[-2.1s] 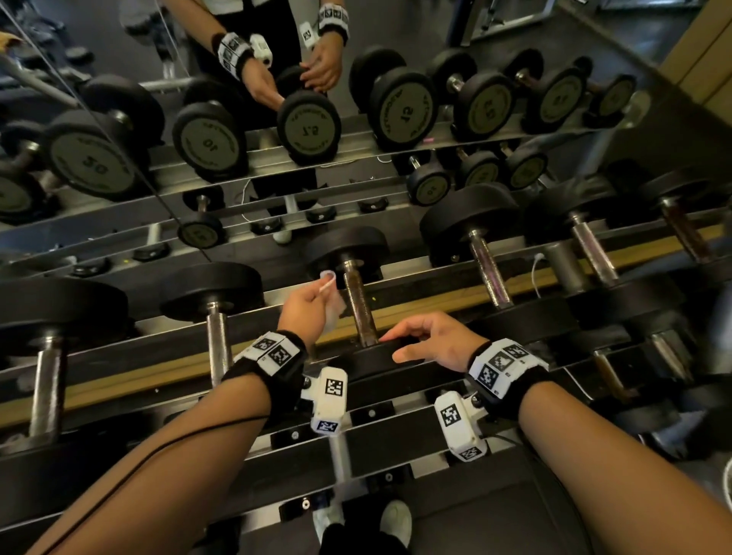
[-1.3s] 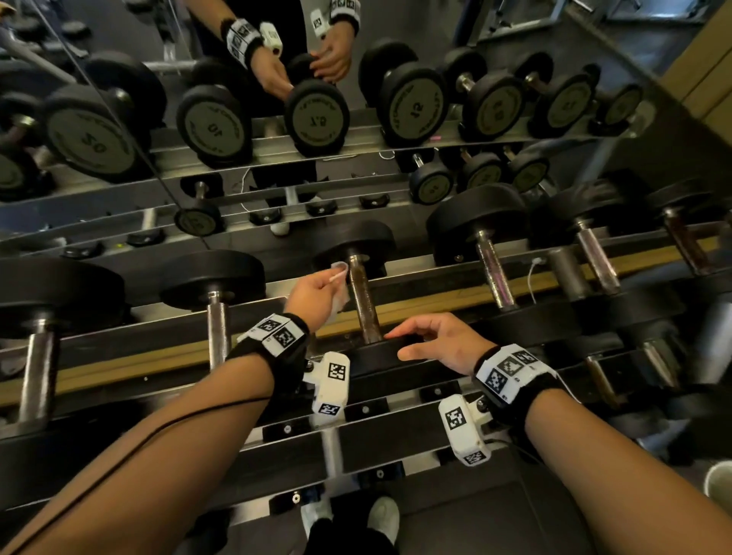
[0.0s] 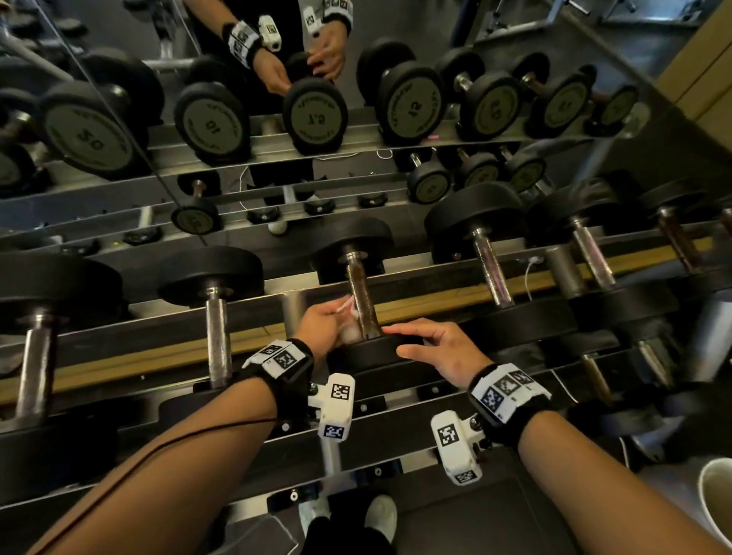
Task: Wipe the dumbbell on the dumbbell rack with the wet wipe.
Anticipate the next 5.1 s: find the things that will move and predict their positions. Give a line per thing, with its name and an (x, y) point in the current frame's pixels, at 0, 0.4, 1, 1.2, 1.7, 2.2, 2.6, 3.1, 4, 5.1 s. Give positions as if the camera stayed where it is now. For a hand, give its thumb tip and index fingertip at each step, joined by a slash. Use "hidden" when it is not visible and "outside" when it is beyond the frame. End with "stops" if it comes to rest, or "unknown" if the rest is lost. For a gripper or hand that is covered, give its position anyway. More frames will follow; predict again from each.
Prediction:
white wet wipe: (349, 320) (324, 308) (345, 323) (344, 287) (344, 289) (345, 303) (350, 295) (344, 266) (337, 311) (398, 283)
left hand: (351, 313)/(360, 303) (322, 295)/(324, 290) (344, 306)/(354, 299) (345, 284)/(355, 276) (349, 279)/(360, 272) (344, 290)/(356, 281) (356, 305)/(373, 293) (336, 273)/(353, 256) (332, 292)/(338, 294) (351, 283)/(350, 270)
right hand: (399, 352)/(386, 330) (398, 351)/(386, 328) (398, 350)/(386, 329) (398, 351)/(386, 329) (397, 351)/(387, 331) (399, 352)/(387, 331) (398, 352)/(386, 331) (399, 352)/(388, 331) (393, 343)/(388, 309) (411, 269)/(401, 261)

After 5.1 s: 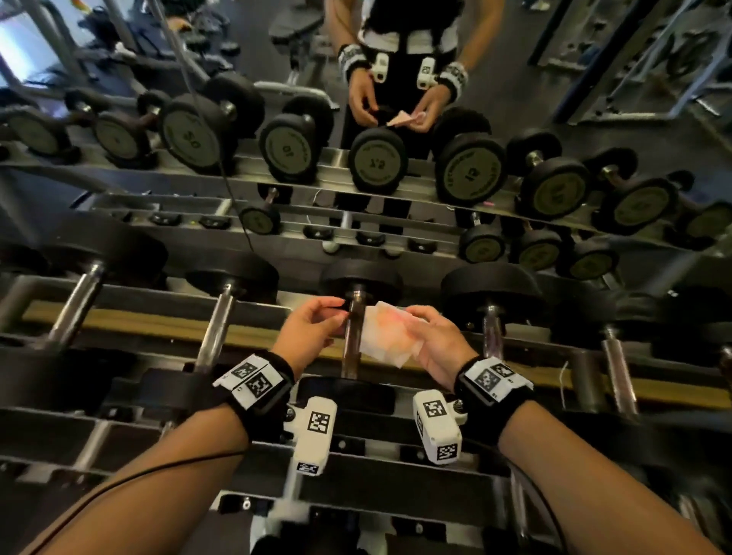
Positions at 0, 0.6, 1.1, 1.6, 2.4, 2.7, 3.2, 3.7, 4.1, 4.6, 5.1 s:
white wet wipe: (388, 334) (378, 331) (379, 344) (372, 351) (377, 334) (364, 317) (377, 319) (386, 344) (372, 354) (368, 352) (370, 344)
left hand: (340, 320)/(343, 307) (339, 376)/(343, 365) (340, 377)/(344, 377) (340, 376)/(342, 381) (338, 377)/(341, 379) (339, 376)/(341, 378) (337, 378)/(340, 377) stops
right hand: (404, 325)/(398, 314) (383, 324)/(372, 312) (389, 336)/(373, 325) (361, 346)/(350, 339) (373, 324)/(361, 321) (358, 334)/(342, 323) (373, 313)/(357, 310) (381, 333)/(373, 326) (372, 346)/(361, 331) (362, 338)/(352, 327) (359, 331)/(359, 319)

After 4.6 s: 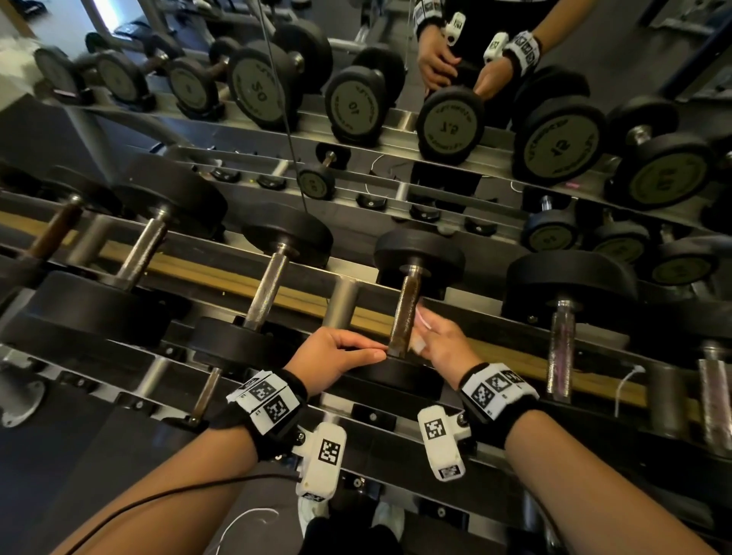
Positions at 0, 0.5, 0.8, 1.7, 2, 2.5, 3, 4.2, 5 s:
white wet wipe: (419, 332) (421, 324) (429, 313) (422, 309) (422, 305) (426, 307) (428, 320) (419, 347) (412, 346)
right hand: (414, 315)/(404, 303) (411, 308)/(412, 296) (422, 303)/(438, 300) (423, 294)/(414, 288) (422, 302)/(416, 285) (426, 309)/(416, 293) (430, 314)/(419, 305) (416, 351)/(400, 349) (419, 354)/(402, 354)

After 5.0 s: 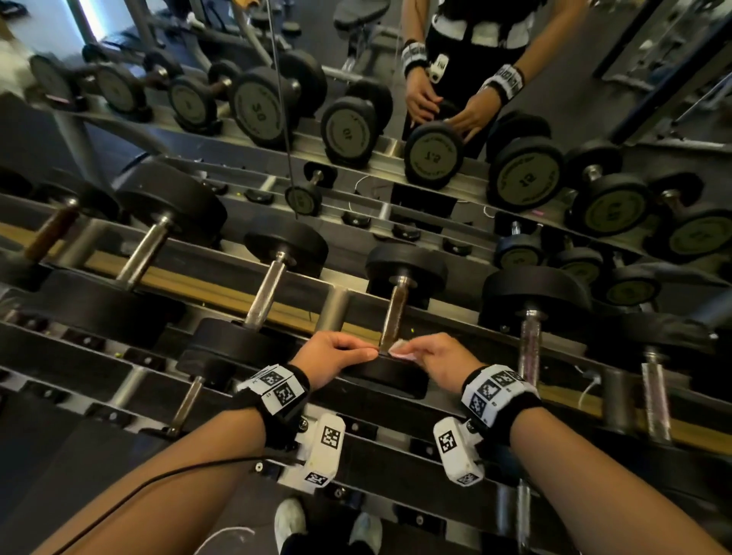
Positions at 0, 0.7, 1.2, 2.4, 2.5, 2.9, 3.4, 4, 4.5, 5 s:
white wet wipe: (401, 349) (455, 357) (500, 366) (621, 360) (632, 363) (627, 350) (609, 344) (588, 335) (594, 343) (570, 334)
left hand: (375, 357)/(380, 353) (437, 336)/(440, 341) (488, 359)/(488, 356) (588, 356)/(603, 345) (590, 360)/(590, 357) (601, 349)/(593, 342) (591, 345)/(579, 351) (581, 332)/(580, 314) (580, 340)/(615, 299) (554, 318)/(561, 301)
right hand: (408, 356)/(392, 356) (474, 329)/(476, 327) (510, 368)/(536, 329) (637, 330)/(628, 329) (642, 326)/(633, 323) (649, 310)/(641, 304) (659, 302)/(649, 288) (608, 336)/(623, 301) (641, 310)/(649, 288) (588, 340)/(589, 314)

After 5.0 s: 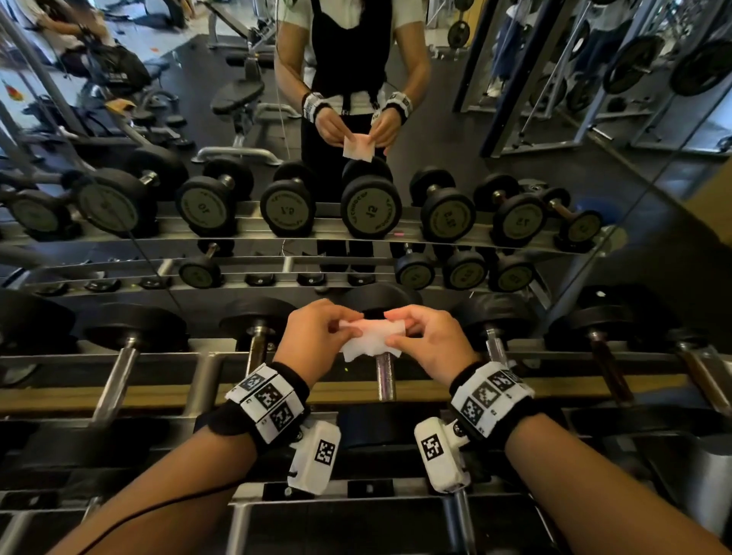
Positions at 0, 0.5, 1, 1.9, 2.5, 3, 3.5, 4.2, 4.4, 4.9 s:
white wet wipe: (373, 339) (374, 358) (348, 349) (360, 352) (362, 371) (373, 351) (358, 373) (366, 385) (365, 354) (384, 352)
left hand: (356, 329)/(360, 312) (366, 352)/(370, 341) (344, 341)/(356, 336) (353, 341)/(366, 334) (360, 354)/(376, 356) (378, 362)/(387, 374) (347, 357)/(362, 359) (369, 380)/(384, 386) (352, 334)/(369, 334) (376, 373)/(391, 366)
right hand: (386, 339)/(384, 317) (390, 345)/(392, 343) (414, 405)/(405, 394) (414, 419)/(408, 399) stops

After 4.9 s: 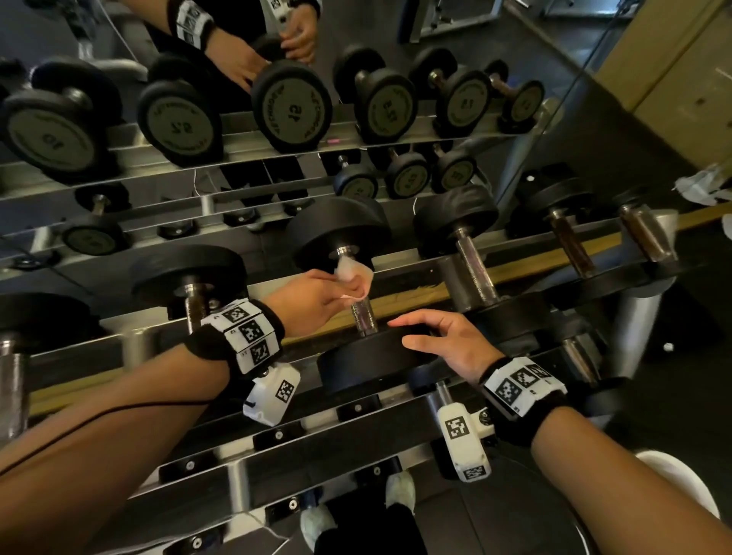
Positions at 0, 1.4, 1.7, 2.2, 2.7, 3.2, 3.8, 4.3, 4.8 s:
white wet wipe: (353, 278) (331, 297) (338, 293) (335, 279) (322, 288) (337, 324) (342, 325) (344, 315) (336, 296)
left hand: (349, 304)/(364, 293) (324, 288)/(328, 274) (341, 295)/(347, 274) (336, 281)/(341, 265) (314, 277)/(323, 266) (335, 308)/(349, 305) (341, 324)/(356, 313) (342, 306)/(354, 297) (334, 285)/(342, 281)

